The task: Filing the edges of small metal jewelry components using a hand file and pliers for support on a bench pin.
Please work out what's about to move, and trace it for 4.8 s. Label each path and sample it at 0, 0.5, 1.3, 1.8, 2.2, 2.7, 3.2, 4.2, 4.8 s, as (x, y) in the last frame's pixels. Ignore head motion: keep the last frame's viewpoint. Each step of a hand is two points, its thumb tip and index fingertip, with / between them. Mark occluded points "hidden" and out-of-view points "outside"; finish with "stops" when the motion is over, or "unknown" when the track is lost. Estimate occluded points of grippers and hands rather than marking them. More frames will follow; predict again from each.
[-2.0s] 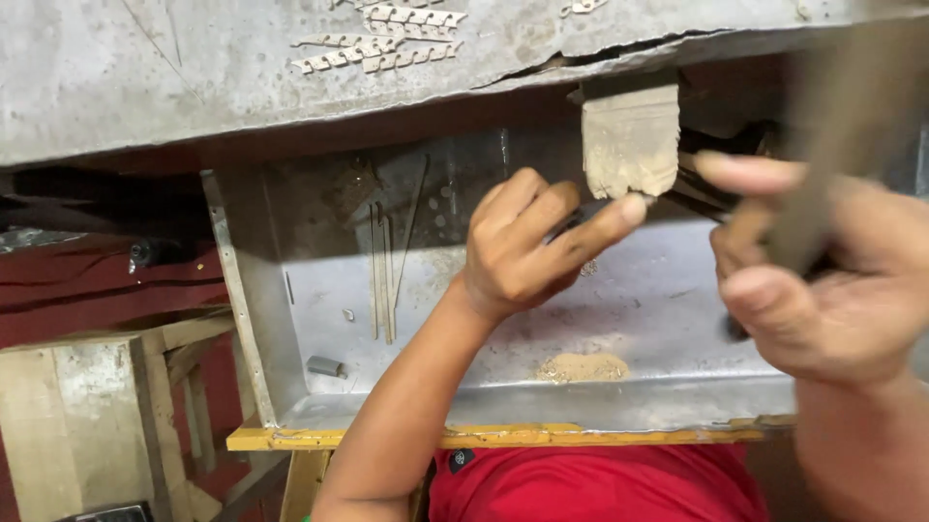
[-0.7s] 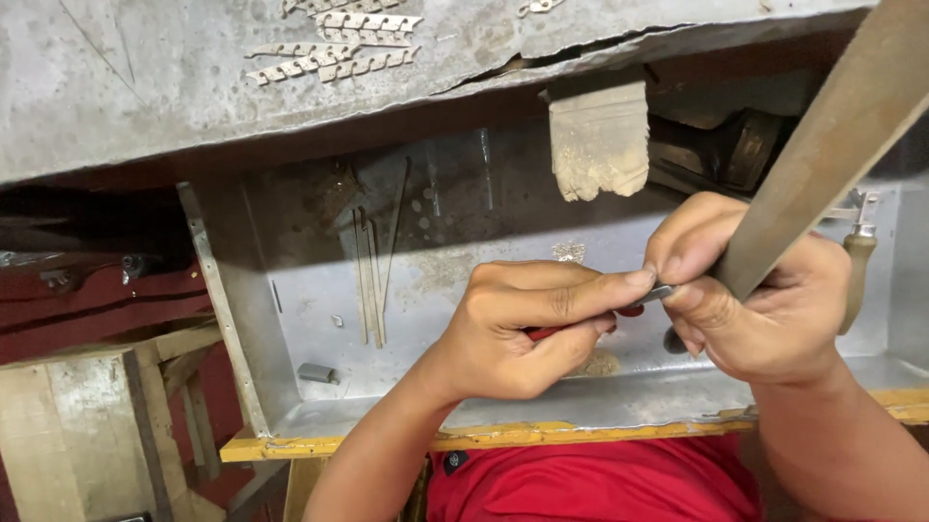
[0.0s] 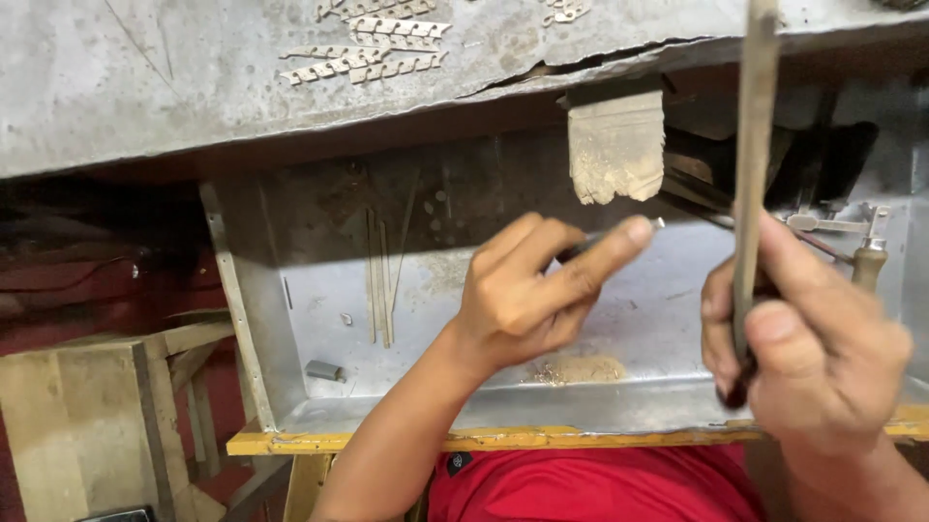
large flat hand file: (750, 196) (688, 314) (682, 271) (799, 155) (815, 167) (812, 194) (690, 317) (666, 226) (697, 269)
red-handled pliers: (573, 251) (553, 233) (550, 226) (578, 264) (591, 302) (573, 262) (556, 224) (555, 217) (558, 216)
small metal jewelry link: (659, 223) (636, 208) (649, 233) (658, 252) (673, 263) (675, 262) hidden hidden hidden
left hand: (588, 250)/(637, 232) (596, 214)/(626, 214) (605, 209)/(630, 216) (600, 264)/(632, 251) (625, 301)/(648, 263) (618, 284)/(648, 262) (593, 214)/(624, 216) (595, 207)/(629, 211) (596, 207)/(626, 213)
right hand: (766, 315)/(751, 212) (733, 381)/(714, 330) (725, 351)/(712, 294) (683, 251)/(688, 216) (685, 265)/(687, 256) (692, 271)/(695, 238) (734, 379)/(712, 331) (717, 292)/(706, 251) (741, 333)/(724, 290)

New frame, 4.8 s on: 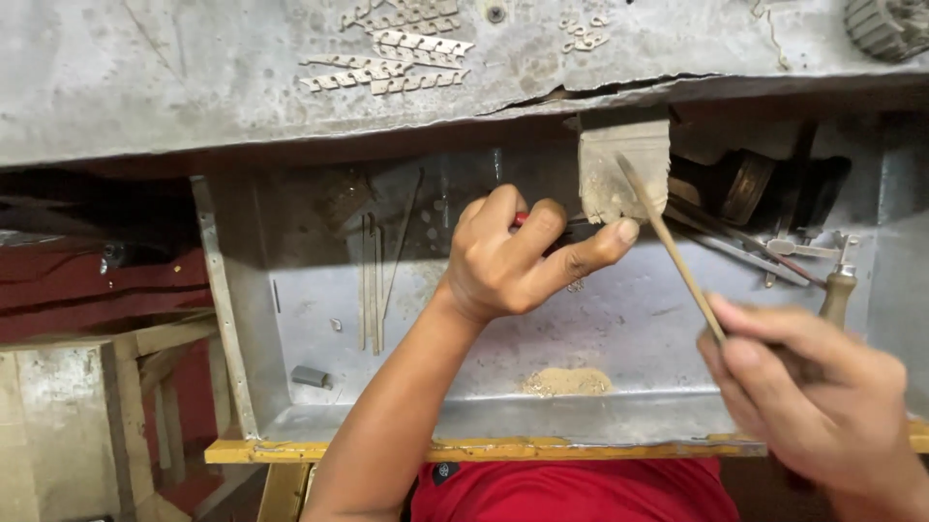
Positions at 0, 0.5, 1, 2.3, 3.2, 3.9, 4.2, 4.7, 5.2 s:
large flat hand file: (692, 287) (719, 325) (742, 254) (645, 210) (771, 188) (798, 187) (766, 207) (699, 307) (820, 278)
red-handled pliers: (563, 231) (561, 229) (572, 235) (571, 237) (632, 313) (614, 315) (586, 271) (563, 243) (556, 257)
small metal jewelry link: hidden hidden hidden hidden (674, 267) (687, 270) (669, 243) (664, 236) (659, 230)
left hand: (599, 223)/(632, 231) (609, 228)/(630, 231) (601, 233)/(630, 229) (579, 240)/(628, 224) (635, 326)/(665, 257) (648, 312)/(668, 268) (592, 272)/(649, 250) (587, 229)/(638, 235) (604, 237)/(638, 240)
right hand: (733, 350)/(717, 308) (770, 398)/(746, 342) (773, 346)/(762, 292) (699, 295)/(690, 224) (672, 278)/(679, 257) (711, 266)/(696, 258) (771, 299)/(721, 234) (742, 375)/(725, 319) (791, 368)/(779, 296)

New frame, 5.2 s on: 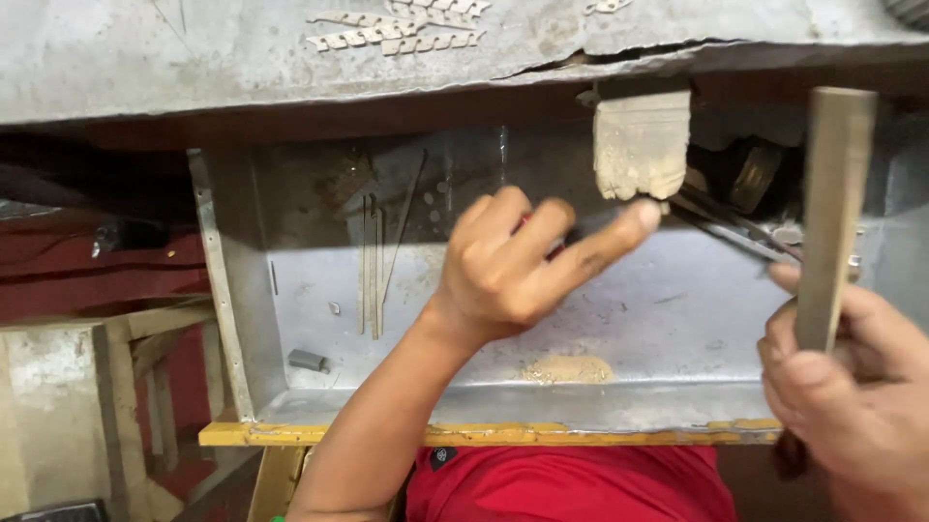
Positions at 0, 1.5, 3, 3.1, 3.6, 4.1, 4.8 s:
large flat hand file: (824, 261) outside (546, 254) (554, 262) (907, 115) (841, 148) (832, 163)
red-handled pliers: (559, 236) (444, 197) (318, 187) (301, 202) (511, 232) (644, 256) (637, 271)
small metal jewelry link: (665, 209) outside hidden hidden hidden hidden hidden
left hand: (608, 218)/(644, 218) (514, 199)/(494, 204) (356, 180)/(362, 159) (325, 190)/(254, 161) (529, 234)/(503, 186) (598, 266)/(640, 244) (606, 270)/(652, 249)
right hand: (793, 351)/(782, 280) outside (572, 277)/(581, 257) (575, 285)/(584, 256) (726, 205)/(719, 203) (711, 244)/(695, 241) (694, 258)/(679, 252)

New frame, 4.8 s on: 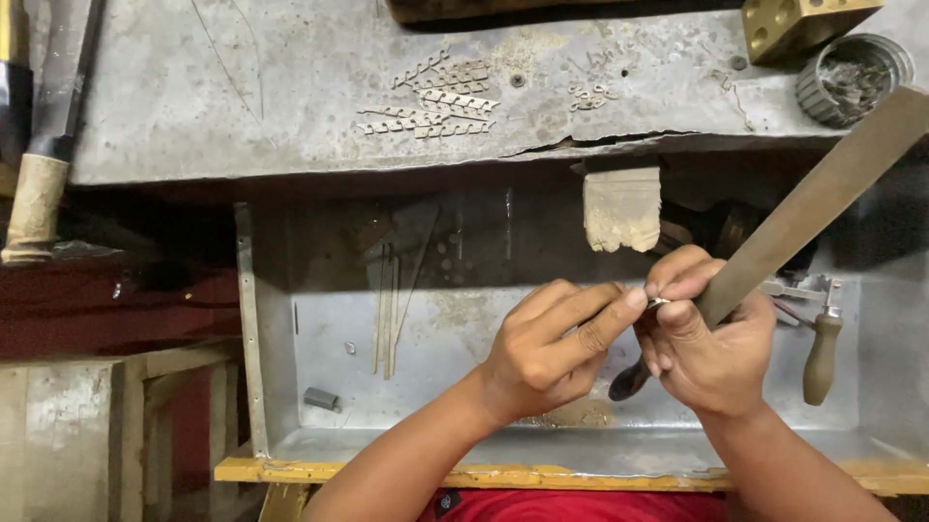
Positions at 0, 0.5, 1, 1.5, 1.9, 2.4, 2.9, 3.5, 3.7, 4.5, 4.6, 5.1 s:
large flat hand file: (784, 229) (780, 232) (767, 227) (766, 226) (785, 249) (790, 242) (791, 251) (797, 295) (793, 298) (788, 271) (788, 270) (780, 253)
red-handled pliers: (627, 316) (623, 325) (617, 327) (621, 330) (641, 317) (599, 332) (596, 328) (603, 343) (601, 340) (594, 327) (594, 325) (644, 308)
small metal jewelry link: (660, 302) (676, 306) (675, 306) (678, 304) (682, 304) (681, 296) (672, 298) (679, 315) (675, 316) (664, 292) (659, 286) (656, 281)
left hand: (600, 315)/(636, 297) (588, 333)/(644, 300) (588, 330)/(641, 299) (587, 328)/(646, 297) (595, 317)/(648, 299) (602, 341)/(649, 297) (613, 351)/(644, 295) (614, 374)/(652, 317) (611, 371)/(649, 315) (601, 336)/(644, 294) (581, 326)/(639, 290) (586, 313)/(641, 296)
right hand: (676, 306)/(664, 301) (681, 309)/(669, 297) (676, 307)/(668, 296) (682, 304)/(673, 292) (692, 301)/(689, 297) (692, 289)/(689, 285) (680, 292)/(678, 290) (676, 299)/(688, 304) (676, 300)/(687, 306) (684, 296)/(672, 285) (680, 294)/(669, 280) (683, 295)/(669, 292)

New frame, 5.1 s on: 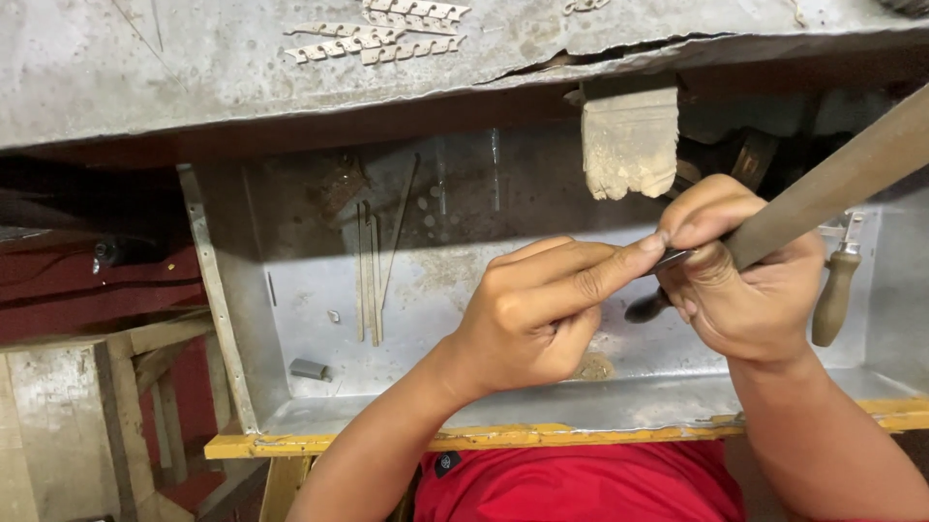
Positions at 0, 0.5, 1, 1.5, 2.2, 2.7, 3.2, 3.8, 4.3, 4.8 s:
large flat hand file: (820, 193) (825, 198) (808, 182) (699, 321) (673, 222) (671, 227) (669, 236) (683, 251) (735, 294) (723, 214)
red-handled pliers: (653, 267) (660, 268) (567, 265) (566, 227) (567, 220) (569, 224) (566, 220) (564, 219) stops
small metal jewelry link: (667, 234) (663, 230) (659, 225) (642, 204) hidden hidden hidden hidden hidden hidden
left hand: (585, 273)/(651, 254) (587, 271)/(654, 256) (584, 260)/(636, 231) (590, 215)/(632, 212) (576, 206)/(641, 203) (581, 210)/(639, 201) (582, 216)/(632, 202) (581, 206)/(630, 205) (602, 208)/(632, 211) (596, 206)/(628, 210)
right hand: (699, 249)/(680, 245) (696, 254)/(678, 246) (781, 306)/(766, 183) (743, 397)/(727, 332) (737, 335)/(718, 255) (738, 330)/(715, 251) (735, 332)/(706, 260) (730, 323)/(714, 274) (783, 369)/(762, 310) (771, 317)/(754, 249)

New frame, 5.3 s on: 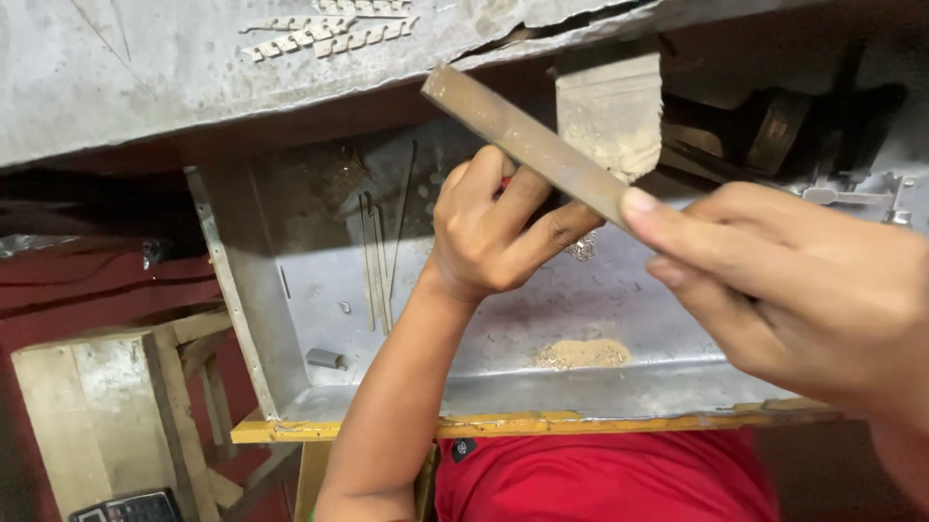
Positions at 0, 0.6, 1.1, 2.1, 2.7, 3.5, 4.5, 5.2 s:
large flat hand file: (584, 180) (616, 174) (679, 219) (719, 237) (821, 138) (827, 166) (703, 276) (717, 261)
red-handled pliers: (544, 197) (554, 195) (554, 194) (558, 200) (552, 206) (591, 285) (557, 204) (558, 199)
left hand: (589, 192)/(615, 186) (580, 184)/(617, 180) (588, 187)/(622, 181) (595, 183)/(623, 183) (572, 203)/(623, 177) (630, 286)/(659, 238) (595, 187)/(636, 183) (601, 178)/(640, 183)
right hand: (679, 259)/(656, 200) (690, 256)/(671, 199) (722, 296)/(710, 242) (770, 333)/(759, 259) (692, 236)/(715, 142) (687, 243)/(695, 235) (739, 359)/(733, 287) (747, 344)/(743, 288)

